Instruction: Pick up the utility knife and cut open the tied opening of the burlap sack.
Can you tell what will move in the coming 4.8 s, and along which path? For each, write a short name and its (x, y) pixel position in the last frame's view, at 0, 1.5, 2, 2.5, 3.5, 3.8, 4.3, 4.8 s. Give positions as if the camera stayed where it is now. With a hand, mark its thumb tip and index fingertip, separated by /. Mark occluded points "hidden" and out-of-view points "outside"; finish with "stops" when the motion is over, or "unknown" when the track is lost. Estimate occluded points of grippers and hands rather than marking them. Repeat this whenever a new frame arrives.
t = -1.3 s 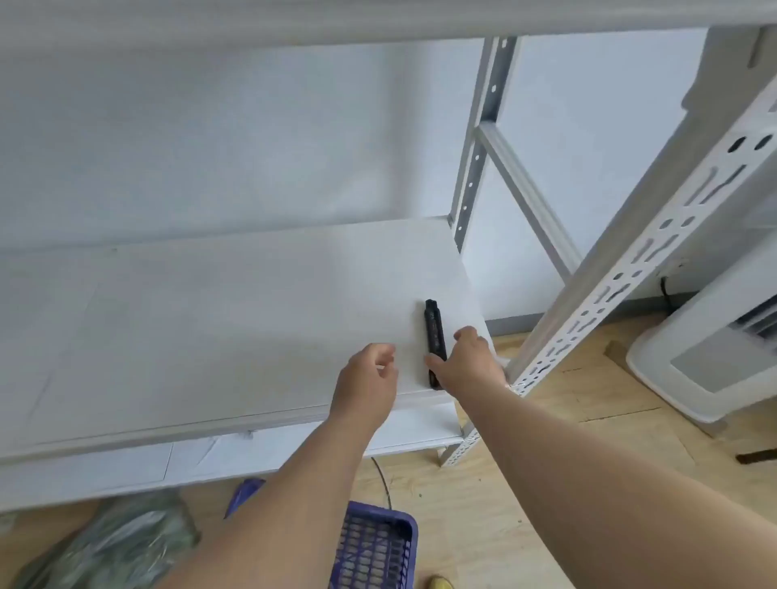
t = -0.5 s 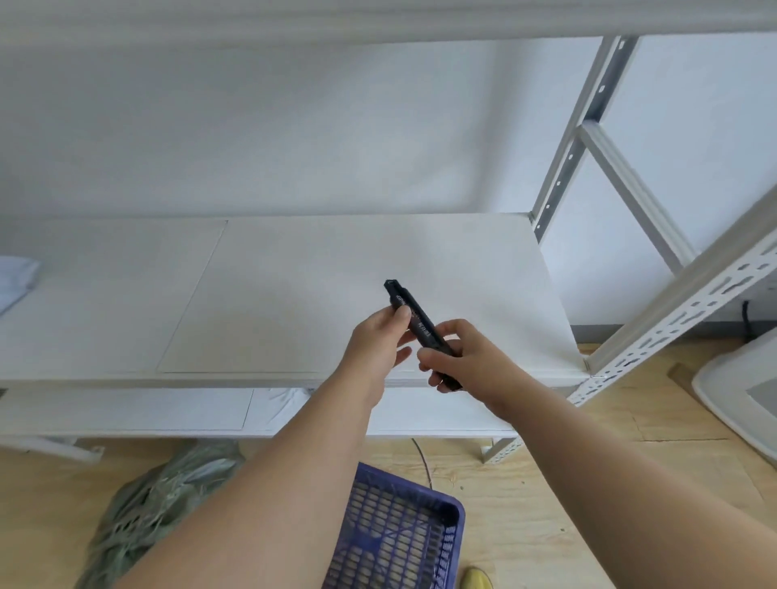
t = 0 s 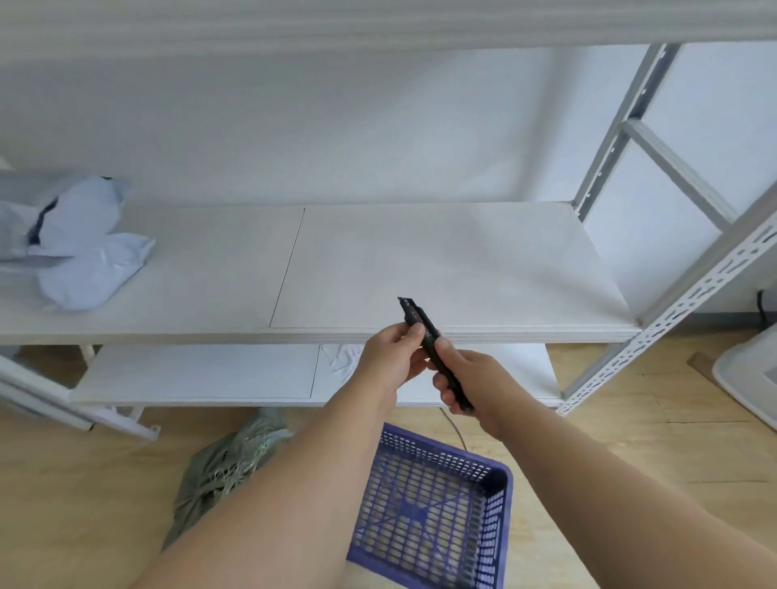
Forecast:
black utility knife: (435, 352) (277, 536) (286, 530) (270, 495) (285, 442) (278, 439) (244, 466) (257, 460)
green woven sack: (225, 474) (225, 474) (261, 513) (285, 485) (301, 483) (295, 488) (295, 507) (298, 504)
left hand: (420, 329)/(432, 331) (210, 533)/(205, 522) (238, 569)/(224, 575) (217, 409)/(221, 424) (241, 432)/(225, 428) (230, 473)/(227, 455) (237, 494)/(221, 474) (242, 497)/(236, 473)
right hand: (436, 340)/(424, 369) (256, 535)/(253, 525) (266, 530)/(261, 519) (259, 480)/(259, 472) (268, 443)/(273, 442) (266, 437)/(266, 437) (224, 476)/(232, 462) (240, 465)/(246, 457)

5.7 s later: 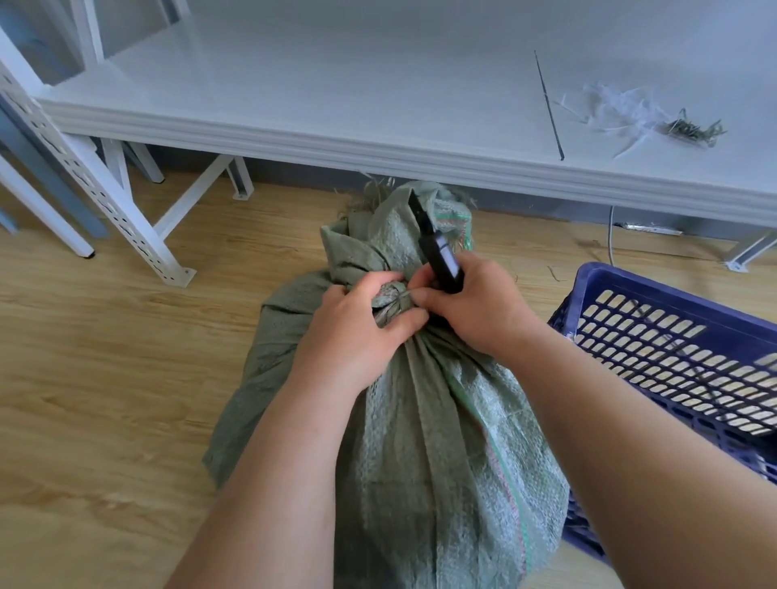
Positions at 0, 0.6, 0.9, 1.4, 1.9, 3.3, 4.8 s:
black utility knife: (448, 272) (469, 367) (470, 371) (473, 373) (469, 368) (466, 378) (471, 369)
left hand: (424, 307)/(402, 268) (399, 310)/(380, 279) (397, 312)/(378, 280) (399, 310)/(383, 275) (403, 313)/(397, 278) (397, 311)/(386, 274) (402, 312)/(398, 281)
right hand: (411, 292)/(416, 286) (440, 305)/(420, 355) (437, 313)/(415, 361) (437, 314)/(417, 360) (438, 305)/(416, 349) (437, 319)/(418, 350) (441, 307)/(421, 344)

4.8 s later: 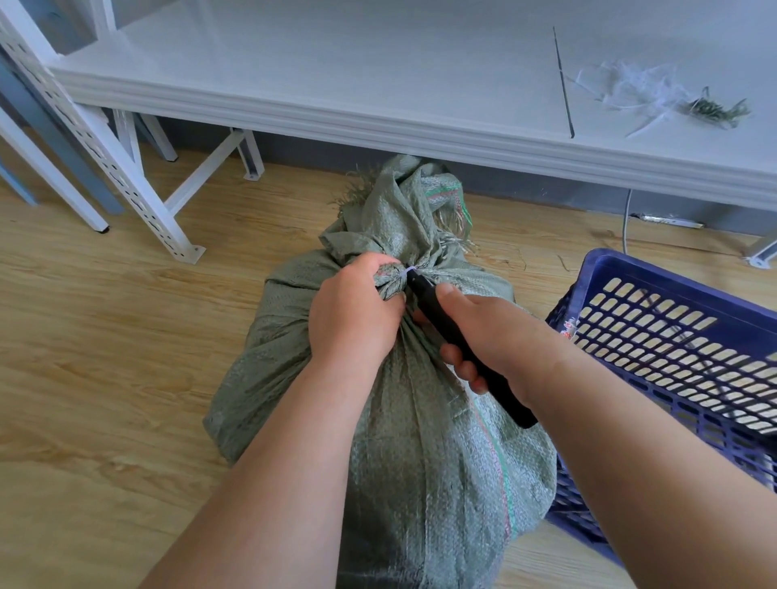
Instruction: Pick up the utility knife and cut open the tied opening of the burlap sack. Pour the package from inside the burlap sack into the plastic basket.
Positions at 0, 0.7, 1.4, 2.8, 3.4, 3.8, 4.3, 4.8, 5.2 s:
black utility knife: (465, 345) (461, 350) (458, 340) (523, 210) (776, 68) (695, 106) (503, 242) (638, 267) outside
green woven sack: (401, 401) (399, 403) (394, 401) (445, 372) (537, 283) (537, 283) (462, 362) (509, 364) (470, 338)
white zip tie: (409, 268) (409, 268) (409, 268) (474, 201) hidden hidden hidden hidden hidden
left hand: (399, 287)/(397, 256) (398, 282)/(390, 253) (398, 285)/(390, 256) (479, 234)/(432, 146) (641, 119)/(629, 77) (629, 118)/(611, 83) (413, 206)/(303, 211) (579, 266)/(569, 237) (560, 365)/(597, 322)
right hand: (437, 282)/(417, 320) (438, 285)/(414, 324) (431, 274)/(412, 316) (473, 211)/(486, 213) (712, 57)/(726, 52) (666, 97)/(665, 89) (472, 233)/(467, 227) (582, 237)/(591, 250) (727, 350)/(765, 381)

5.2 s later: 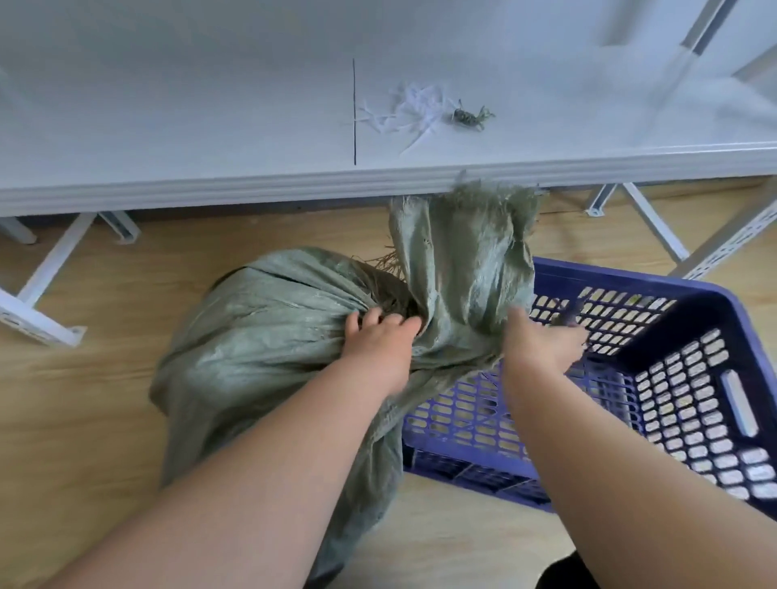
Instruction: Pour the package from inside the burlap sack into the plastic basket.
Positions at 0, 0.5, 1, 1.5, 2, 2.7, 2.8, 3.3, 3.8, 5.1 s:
black utility knife: (561, 325) (450, 306) (576, 293) (433, 256) (456, 248) (425, 284) (427, 291) (488, 259) (414, 320) (291, 304)
green woven sack: (303, 358) (310, 363) (307, 356) (301, 343) (307, 350) (305, 352) (302, 344) (323, 356) (322, 361) (301, 411)
left hand: (388, 358)/(416, 312) (396, 369)/(436, 345) (412, 363)/(408, 310) (412, 348)/(414, 292) (403, 349)/(410, 301) (428, 369)/(397, 302) (418, 333)/(390, 301) (403, 382)/(402, 369) (406, 346)/(379, 326) (200, 331)/(196, 366)
right hand: (513, 307)/(551, 323) (466, 323)/(454, 306) (535, 302)/(566, 303) (439, 268)/(444, 263) (457, 261)/(459, 239) (407, 298)/(418, 283) (409, 310)/(427, 292) (485, 268)/(488, 250) (406, 333)/(411, 324) (270, 315)/(276, 306)

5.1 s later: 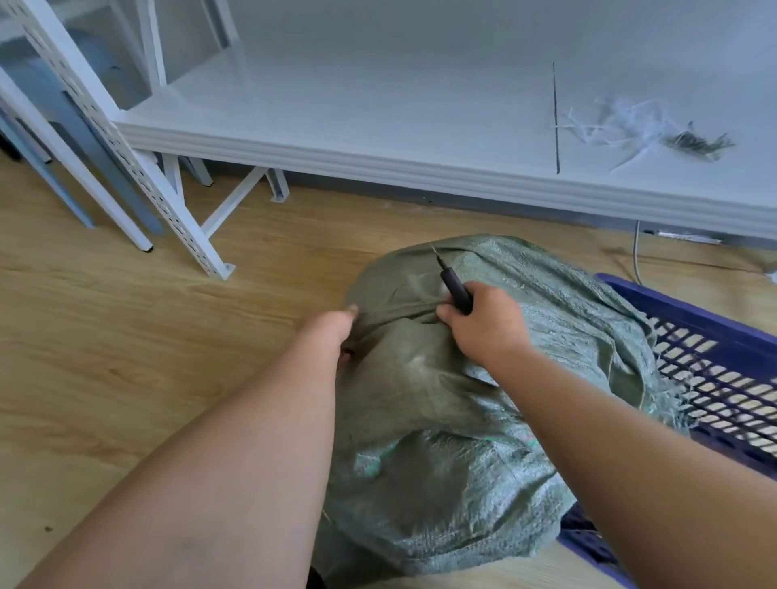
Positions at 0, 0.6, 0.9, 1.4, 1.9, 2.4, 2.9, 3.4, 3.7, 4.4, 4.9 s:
black utility knife: (463, 299) (576, 264) (588, 273) (580, 197) (506, 189) (643, 193) outside hidden hidden hidden hidden
green woven sack: (455, 407) (466, 378) (482, 375) (487, 369) (480, 363) (508, 333) (634, 306) outside hidden hidden hidden
left hand: (354, 299)/(337, 329) (383, 263)/(382, 254) (394, 255)/(373, 242) (420, 231)/(415, 218) (445, 211)/(440, 209) (401, 350)/(347, 332) (448, 403)/(356, 371) outside unknown
right hand: (441, 304)/(445, 297) (568, 236)/(558, 243) (582, 269)/(566, 252) (525, 215)/(551, 201) (508, 222)/(508, 205) (657, 232)/(644, 215) outside unknown

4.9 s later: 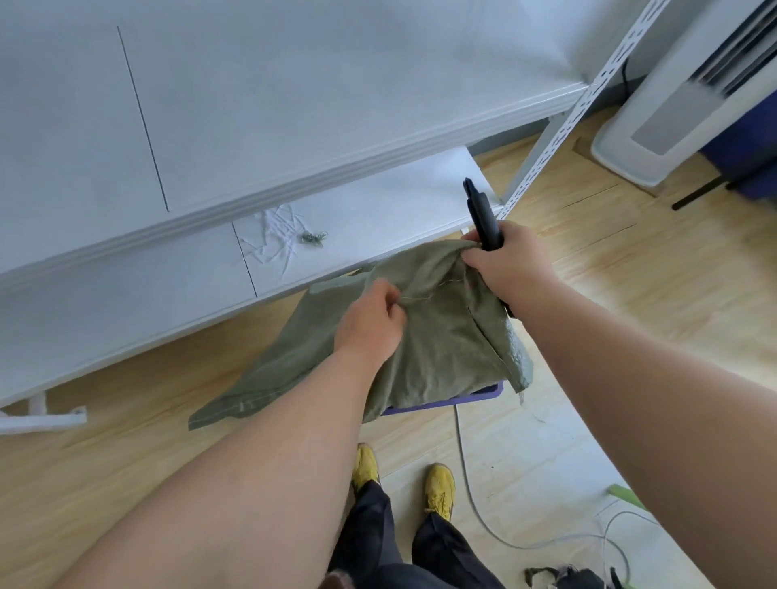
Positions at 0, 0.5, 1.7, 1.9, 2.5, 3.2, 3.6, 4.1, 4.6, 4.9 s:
black utility knife: (490, 240) (513, 259) (596, 188) (568, 212) (568, 241) (537, 224) (503, 253) (515, 249) (528, 212) (514, 252)
green woven sack: (395, 340) (409, 325) (496, 330) (508, 344) (482, 326) (455, 301) (445, 285) (458, 291) (457, 239) (442, 250)
left hand: (395, 303)/(399, 301) (415, 294)/(398, 245) (499, 155)/(493, 147) (544, 246)/(503, 190) (508, 188)/(487, 134) (447, 235)/(419, 238) (465, 197)/(438, 208) (489, 306)/(440, 245) (448, 191)/(435, 194) (458, 189)/(441, 189)
right hand: (468, 250)/(462, 240) (472, 255)/(487, 252) (558, 196)/(573, 173) (526, 226)/(522, 197) (515, 238)/(523, 229) (480, 224)/(489, 200) (444, 247)/(470, 226) (458, 218)/(476, 235) (476, 186)/(487, 195) (459, 239)/(481, 240)

